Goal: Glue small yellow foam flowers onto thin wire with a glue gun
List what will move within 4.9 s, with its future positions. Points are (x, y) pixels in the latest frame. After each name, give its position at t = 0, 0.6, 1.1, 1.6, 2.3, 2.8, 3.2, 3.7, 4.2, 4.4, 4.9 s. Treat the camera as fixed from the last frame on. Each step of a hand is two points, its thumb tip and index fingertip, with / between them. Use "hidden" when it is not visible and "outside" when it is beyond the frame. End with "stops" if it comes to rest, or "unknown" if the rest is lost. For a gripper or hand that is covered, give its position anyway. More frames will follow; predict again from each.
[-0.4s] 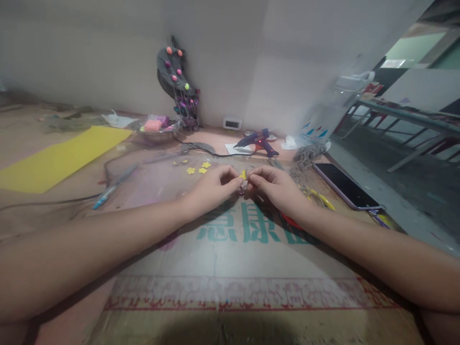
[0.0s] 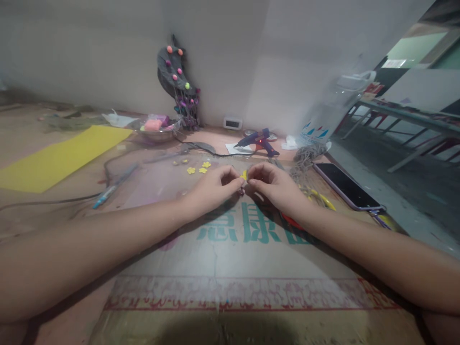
yellow foam flower on thin wire: (244, 176) (246, 177) (246, 177) (246, 178) (249, 177) (246, 179) (246, 179) (247, 179) (244, 182) (242, 185) (241, 186)
left hand: (245, 180)/(241, 187) (245, 180)/(241, 188) (244, 181)/(240, 187) (245, 182)/(241, 188) (248, 179)/(246, 181) (244, 181)/(241, 188) (245, 182)/(241, 188) (245, 182)/(242, 188) (245, 181)/(254, 173) (247, 182)/(255, 173) (243, 175)/(243, 179)
right hand: (248, 181)/(249, 177) (249, 178)/(252, 176) (248, 172)/(252, 182) (247, 172)/(249, 182) (248, 174)/(251, 180) (247, 176)/(249, 182) (246, 177)/(248, 182) (246, 176)/(248, 182) (245, 179)/(247, 185) (243, 180)/(246, 188) (241, 184)/(245, 190)

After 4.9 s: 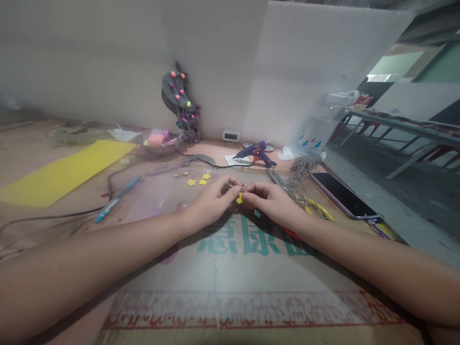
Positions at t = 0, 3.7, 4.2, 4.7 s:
yellow foam flower on thin wire: (239, 197) (245, 192) stops
left hand: (242, 187)/(241, 190) (247, 195)/(243, 200) (247, 194)/(242, 200) (245, 189)/(242, 194)

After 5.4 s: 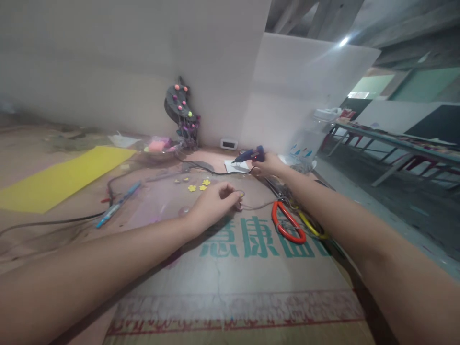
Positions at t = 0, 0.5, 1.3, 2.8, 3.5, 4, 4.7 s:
yellow foam flower on thin wire: (241, 195) (242, 198) (244, 194) (233, 180) stops
blue glue gun: (253, 155) (283, 164) (273, 182) (271, 191) stops
left hand: (243, 192)/(239, 199) (243, 198)/(242, 183) (243, 196)/(241, 198) (233, 180)/(230, 186) stops
right hand: (253, 163)/(255, 162) (268, 174)/(260, 180) (257, 189)/(248, 194) (262, 195)/(266, 205) (262, 193)/(273, 201) (262, 193)/(273, 198) (260, 193)/(262, 194)

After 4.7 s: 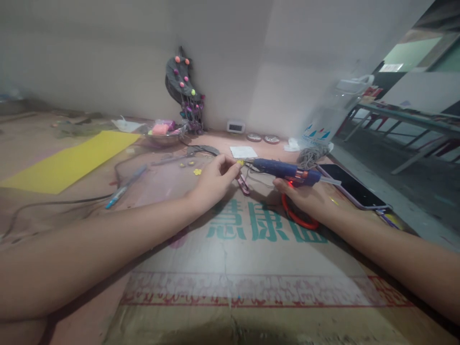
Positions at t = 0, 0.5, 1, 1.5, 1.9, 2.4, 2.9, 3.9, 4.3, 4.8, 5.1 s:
yellow foam flower on thin wire: (240, 164) (240, 164) (241, 164) (240, 162) (240, 162) (239, 161) (245, 167) (248, 170) stops
blue glue gun: (285, 172) (285, 173) (285, 172) (285, 171) (285, 171) (284, 171) (307, 143) (261, 140) stops
left hand: (241, 165)/(238, 170) (242, 165)/(238, 170) (242, 165)/(238, 170) (241, 164)/(237, 169) (240, 163)/(237, 169) (240, 162)/(235, 167) (245, 166)/(241, 173) (249, 171)/(244, 177) (249, 170)/(245, 175) (251, 176)/(247, 181) (249, 173)/(246, 179)
right hand: (270, 177)/(272, 179) (275, 181)/(277, 178) (270, 178)/(272, 173) (273, 177)/(278, 177) (276, 180)/(278, 179) (273, 179)/(279, 182) (294, 149)/(285, 157) (266, 148)/(269, 145) (262, 176)/(257, 182) (265, 170)/(255, 161) (258, 176)/(259, 182)

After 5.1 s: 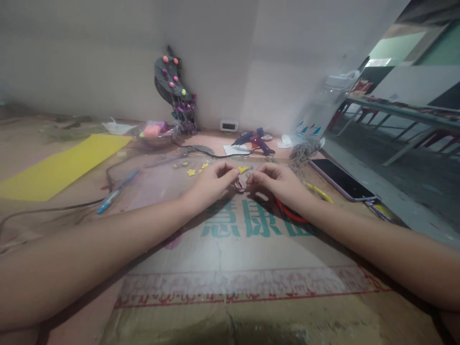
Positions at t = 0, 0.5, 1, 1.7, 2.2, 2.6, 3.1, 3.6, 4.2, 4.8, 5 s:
yellow foam flower on thin wire: (242, 171) (246, 177) (246, 183) (246, 182) (247, 180) (248, 179) (247, 179) (247, 178) (248, 180) stops
left hand: (242, 171)/(239, 177) (246, 182)/(243, 189) (241, 180)/(243, 168) (243, 176)/(242, 184) (244, 179)/(242, 188) (245, 182)/(244, 186) (244, 182)/(243, 187) (246, 178)/(242, 188) (247, 181)/(243, 189) stops

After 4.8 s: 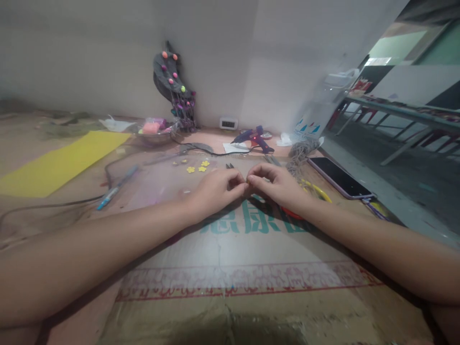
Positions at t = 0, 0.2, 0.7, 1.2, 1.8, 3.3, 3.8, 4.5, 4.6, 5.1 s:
left hand: (247, 185)/(242, 192) (246, 182)/(243, 189) (246, 177)/(243, 185) (247, 172)/(244, 180) (244, 173)/(241, 182) (245, 177)/(243, 186) (245, 174)/(242, 185) (243, 172)/(242, 185) (244, 174)/(243, 185) (244, 180)/(242, 185)
right hand: (248, 178)/(249, 182) (252, 168)/(248, 172) (249, 173)/(249, 180) (249, 176)/(249, 181) stops

